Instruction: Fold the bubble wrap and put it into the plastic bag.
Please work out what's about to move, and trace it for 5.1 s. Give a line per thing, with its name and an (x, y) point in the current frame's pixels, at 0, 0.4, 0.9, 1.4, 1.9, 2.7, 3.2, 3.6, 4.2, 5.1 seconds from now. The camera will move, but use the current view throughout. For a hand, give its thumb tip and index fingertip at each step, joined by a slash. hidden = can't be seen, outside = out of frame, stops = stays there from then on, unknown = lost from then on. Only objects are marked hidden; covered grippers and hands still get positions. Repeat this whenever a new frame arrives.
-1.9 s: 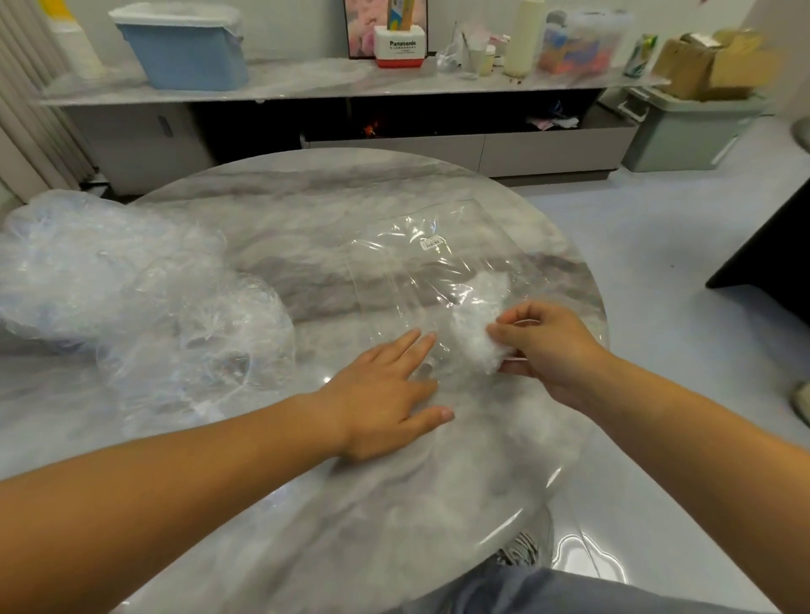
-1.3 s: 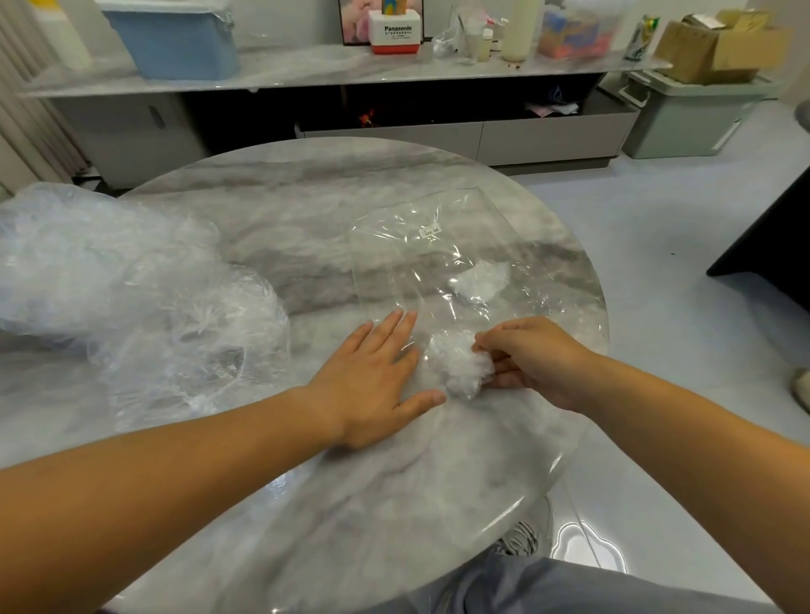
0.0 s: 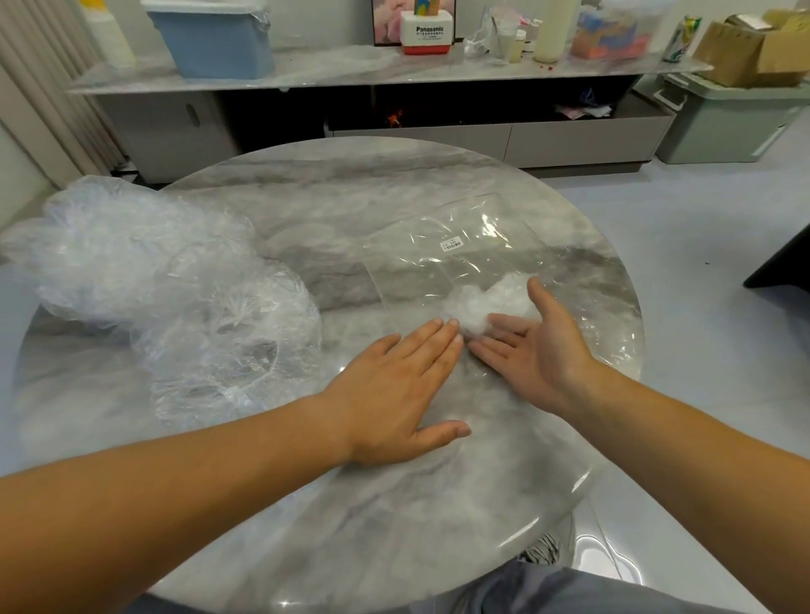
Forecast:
clear crinkled plastic wrap: (230, 361) (230, 361) (230, 361) (222, 378) (279, 448) (297, 437) (298, 442) (295, 442) (292, 436) (285, 456)
left hand: (466, 422)/(460, 331) (467, 432)/(464, 347) (359, 344)/(351, 331) (207, 443)/(235, 414) (243, 547)/(255, 487) (268, 487)/(270, 489) (266, 432)/(253, 450) (283, 422)/(249, 404) (288, 423)/(259, 357) (261, 448)/(251, 444)
right hand: (524, 278)/(483, 321) (518, 292)/(489, 339) (482, 329)/(488, 350) (276, 354)/(288, 371) (331, 407)/(354, 436) (318, 513)/(338, 497) (341, 420)/(359, 447) (334, 436)/(357, 434) (313, 395)/(324, 365) (324, 428)/(359, 452)

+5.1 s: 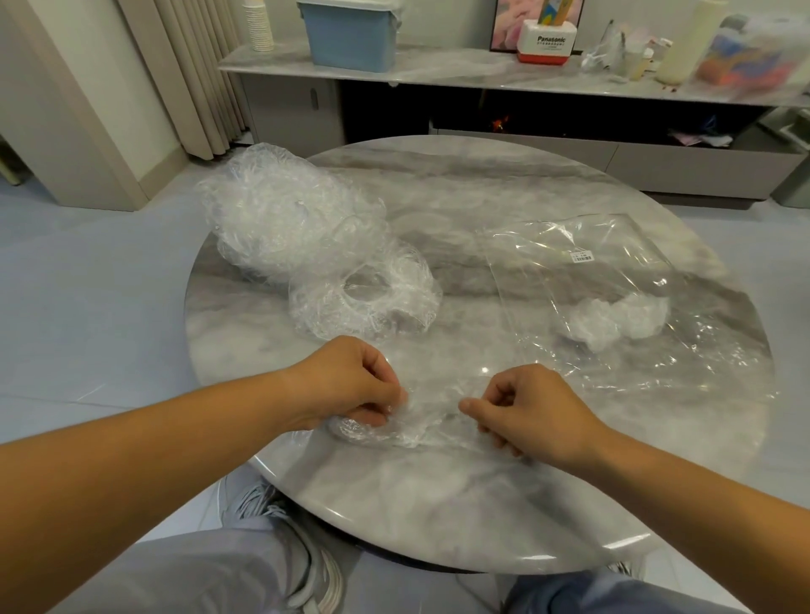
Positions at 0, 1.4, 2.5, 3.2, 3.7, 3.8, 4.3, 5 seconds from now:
clear crinkled plastic wrap: (424, 415) (403, 422) (447, 430) (449, 426) (472, 431) (473, 431) (473, 436) (455, 429)
left hand: (398, 405)/(391, 399) (399, 400)/(368, 390) (410, 405)/(433, 404) (418, 389)/(429, 388) (425, 470)/(454, 431) (429, 477)/(458, 434) (435, 488)/(449, 453) (433, 485)/(458, 442)
right hand: (460, 398)/(489, 427) (436, 451)/(429, 401) (485, 457)/(473, 441) (485, 488)/(473, 468) (494, 395)/(487, 400) (484, 396)/(495, 387) (492, 431)/(508, 435) (473, 380)/(461, 415)

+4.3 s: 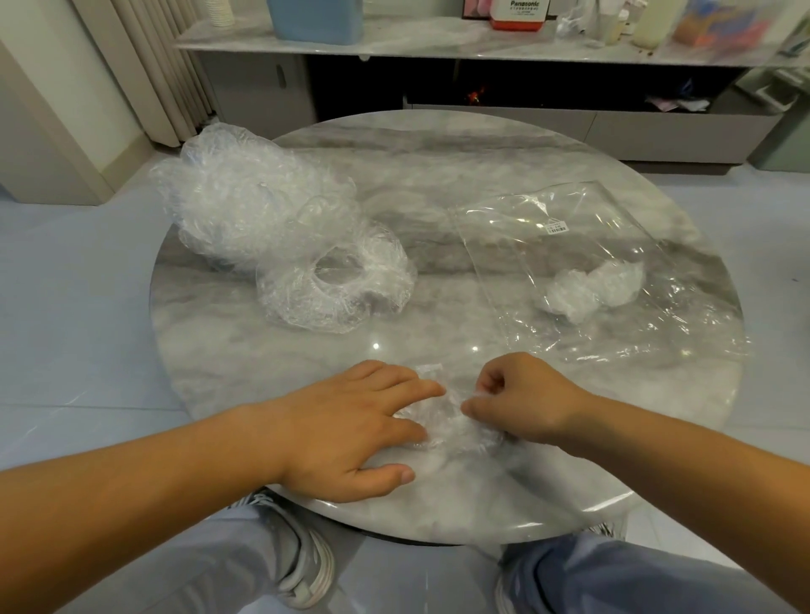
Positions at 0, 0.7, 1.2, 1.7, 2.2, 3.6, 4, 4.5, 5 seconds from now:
clear crinkled plastic wrap: (448, 413) (429, 407) (433, 407) (432, 405) (425, 410) (433, 409) (438, 425) (411, 434) (411, 436)
left hand: (410, 467)/(426, 431) (407, 464)/(434, 420) (413, 484)/(438, 428) (423, 482)/(466, 410) (393, 430)/(420, 396) (400, 477)/(434, 391) (420, 404)/(447, 384) (406, 404)/(406, 401) (406, 423)/(398, 408)
right hand: (468, 407)/(484, 410) (444, 357)/(435, 393) (461, 353)/(441, 366) (475, 347)/(430, 377) (446, 440)/(418, 387) (458, 478)/(430, 430) (446, 375)/(458, 372) (425, 440)/(410, 428) (430, 426)/(428, 411)

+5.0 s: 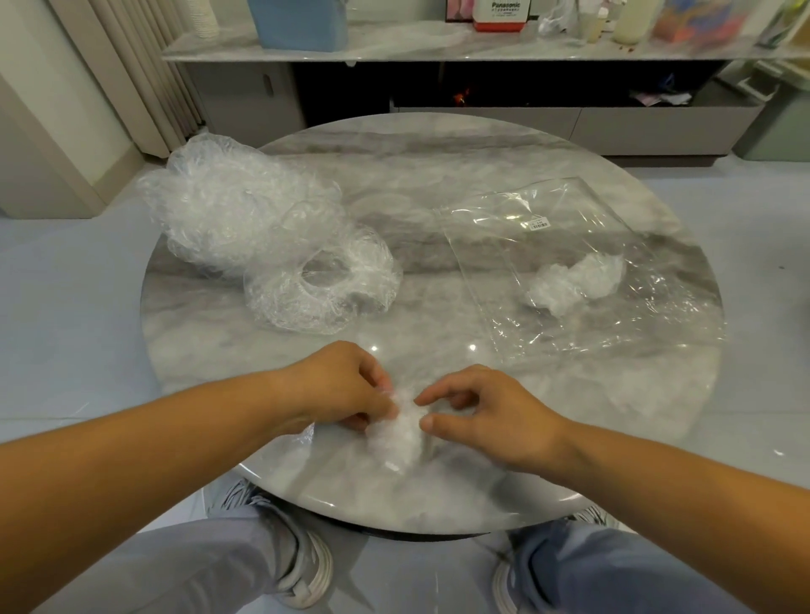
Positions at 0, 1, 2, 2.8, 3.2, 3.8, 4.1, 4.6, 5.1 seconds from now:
clear crinkled plastic wrap: (399, 430) (583, 327) (546, 285) (536, 300) stops
clear crinkled plastic wrap: (323, 280) (323, 280) (323, 280) (323, 280) (332, 294) (378, 332) (406, 379) stops
left hand: (394, 418)/(386, 405) (569, 361)/(545, 350) (572, 393)/(540, 323) (434, 322)/(427, 307) (351, 354)/(352, 314) (317, 326)/(318, 279) (378, 449)/(387, 401) (370, 457)/(370, 452) (372, 462)/(380, 422)
right hand: (416, 420)/(414, 405) (616, 326)/(595, 330) (612, 254)/(550, 286) (514, 300)/(511, 325) (372, 335)/(369, 324) (429, 374)/(414, 368) (450, 421)/(458, 427) (412, 471)/(413, 435) (437, 418)/(441, 428)

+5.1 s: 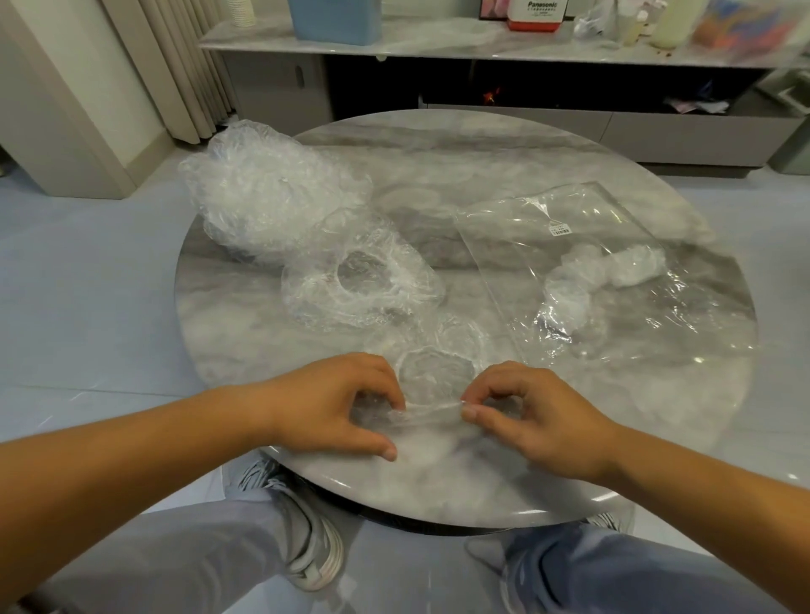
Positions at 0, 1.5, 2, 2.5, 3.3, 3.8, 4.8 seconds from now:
clear crinkled plastic wrap: (435, 376) (433, 371) (434, 392) (428, 407) (392, 400) (389, 398) (471, 417)
left hand: (398, 449)/(406, 411) (422, 342)/(402, 311) (400, 315)/(405, 366) (410, 319)/(407, 379) (393, 356)/(340, 365) (397, 374)/(368, 372) (435, 324)/(441, 403)
right hand: (463, 411)/(468, 421) (473, 334)/(474, 318) (481, 317)/(477, 359) (452, 385)/(440, 365) (439, 450)/(424, 414) (431, 456)/(421, 412) (489, 386)/(507, 401)

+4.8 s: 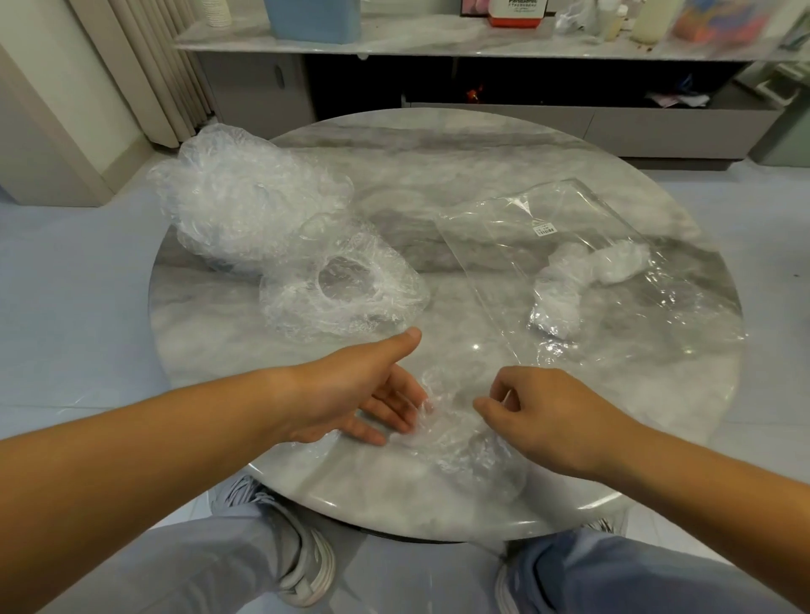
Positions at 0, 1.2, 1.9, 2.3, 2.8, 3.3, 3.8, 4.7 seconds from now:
clear crinkled plastic wrap: (458, 427) (469, 448) (439, 431) (420, 410) (414, 412) (420, 424) (517, 330) (603, 368)
left hand: (418, 333)/(426, 414) (423, 467)/(445, 445) (429, 501)/(472, 447) (399, 414)/(425, 416) (421, 387)/(403, 383) (419, 397)/(404, 398) (505, 313)/(498, 311) (599, 392)/(581, 312)
right hand: (475, 395)/(495, 409) (463, 398)/(488, 414) (464, 351)/(434, 409) (434, 474)/(411, 438) (427, 522)/(406, 426) (446, 493)/(423, 411) (554, 313)/(536, 348) (648, 296)/(619, 372)

